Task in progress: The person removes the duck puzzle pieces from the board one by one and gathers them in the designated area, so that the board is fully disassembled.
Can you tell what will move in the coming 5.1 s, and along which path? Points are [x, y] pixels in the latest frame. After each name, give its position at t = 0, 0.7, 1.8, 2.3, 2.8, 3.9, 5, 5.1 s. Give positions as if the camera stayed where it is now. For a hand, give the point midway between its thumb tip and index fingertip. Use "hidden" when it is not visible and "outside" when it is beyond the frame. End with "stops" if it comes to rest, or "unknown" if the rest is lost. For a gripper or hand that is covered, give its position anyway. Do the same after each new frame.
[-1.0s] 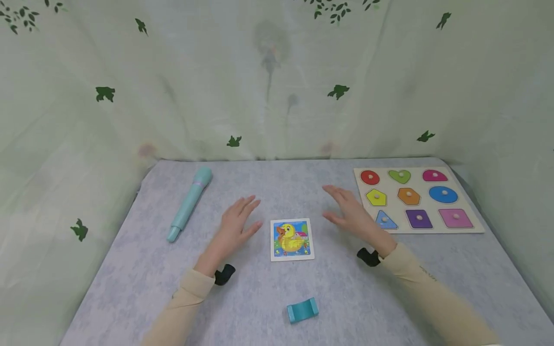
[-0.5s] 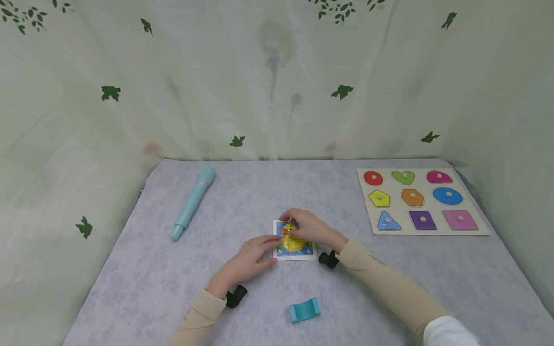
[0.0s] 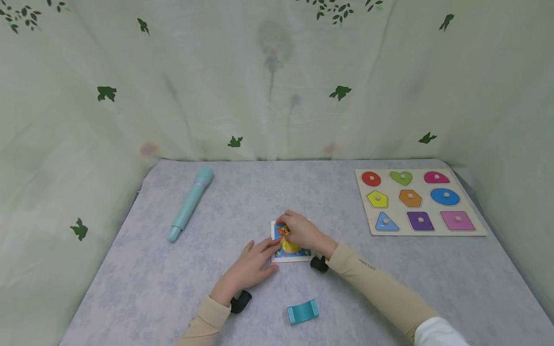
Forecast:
blue puzzle piece with orange beak: [280, 230] [280, 229] [322, 219] stops
duck head puzzle piece: [291, 229] [291, 229] [291, 229] [291, 229] [292, 229] [292, 228] [334, 220] [334, 220]
right hand: [273, 230] [269, 227] [313, 215] [309, 216] [281, 230] [280, 228] [327, 216] [326, 216]

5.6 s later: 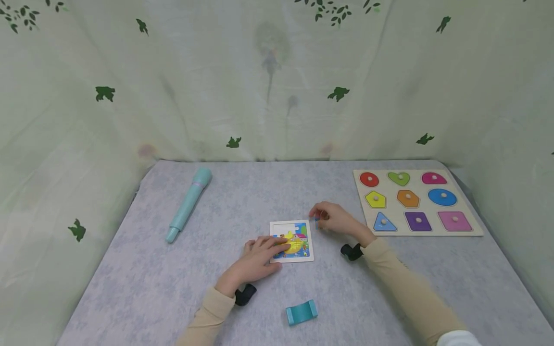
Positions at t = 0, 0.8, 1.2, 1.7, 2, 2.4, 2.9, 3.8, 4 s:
blue and green corner puzzle piece: [301, 229] [302, 228] [302, 226] [346, 219] [349, 222] stops
right hand: [307, 221] [292, 234] [293, 222] [336, 213] [340, 217] [340, 218] [305, 231] [294, 237] [293, 237]

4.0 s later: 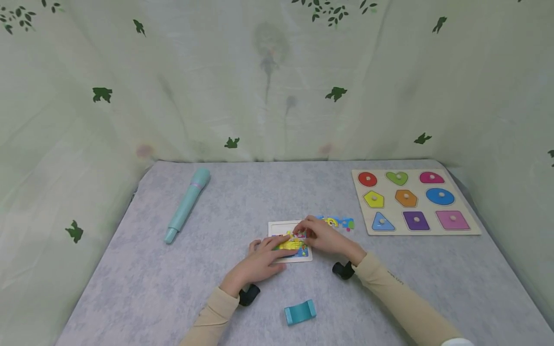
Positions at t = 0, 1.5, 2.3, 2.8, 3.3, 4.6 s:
pink and yellow duck tail puzzle piece: [300, 238] [348, 238] stops
yellow duck body puzzle piece: [291, 241] [291, 241] [290, 241] [290, 241] [289, 240] [334, 237]
right hand: [291, 237] [339, 233] [287, 237] [284, 237] [282, 235] [324, 230]

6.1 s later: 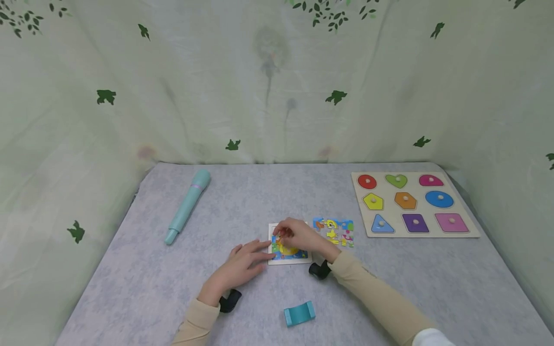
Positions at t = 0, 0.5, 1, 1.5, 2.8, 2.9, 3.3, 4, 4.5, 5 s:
blue and yellow duck chest puzzle piece: [278, 241] [290, 236] [320, 235] [319, 237] hidden hidden hidden [319, 236] stops
blue water corner puzzle piece: [302, 254] [302, 254] [302, 254] [302, 254] [301, 252] [301, 252] [300, 252] [339, 249] [348, 256] [348, 257]
right hand: [271, 238] [282, 231] [312, 232] [308, 232] [292, 247] [291, 248] [292, 248] [330, 243] [339, 250] [339, 253]

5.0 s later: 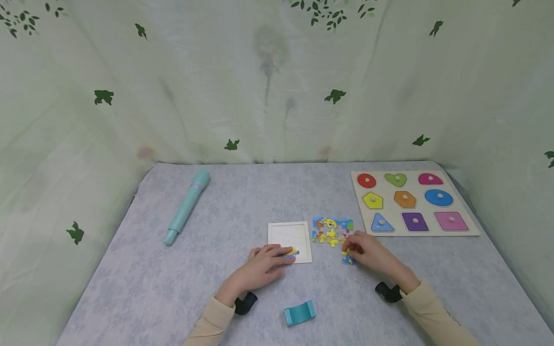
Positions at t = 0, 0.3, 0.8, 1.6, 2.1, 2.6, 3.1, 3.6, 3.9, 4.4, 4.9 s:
duck belly and water puzzle piece: [292, 253] [292, 253] [290, 253] [291, 251] [322, 247] [332, 255] [332, 255] hidden hidden hidden [332, 257]
corner puzzle piece with green plant: [278, 254] [278, 254] [278, 254] [278, 254] [278, 254] [278, 254] [278, 254] [278, 254] [278, 253] [278, 252] [297, 244]
left hand: [281, 265] [273, 265] [269, 265] [269, 265] [270, 264] [270, 264] [270, 264] [262, 263] stops
right hand: [338, 253] [329, 248] [288, 250] [286, 247] [314, 241] [323, 249] [321, 248] [286, 246] [276, 247] [272, 246] [290, 238]

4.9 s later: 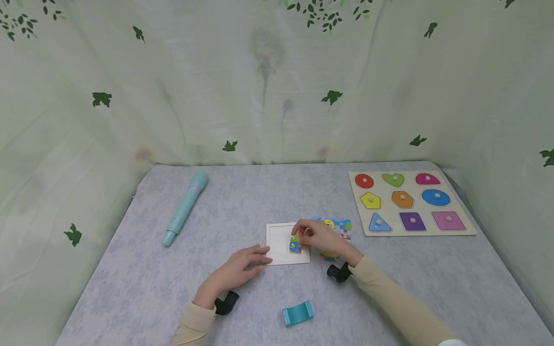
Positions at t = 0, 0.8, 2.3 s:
corner puzzle piece with green plant: [295, 244] [315, 251] [316, 253]
left hand: [260, 264] [259, 262] [256, 251]
right hand: [288, 239] [305, 245] [315, 255]

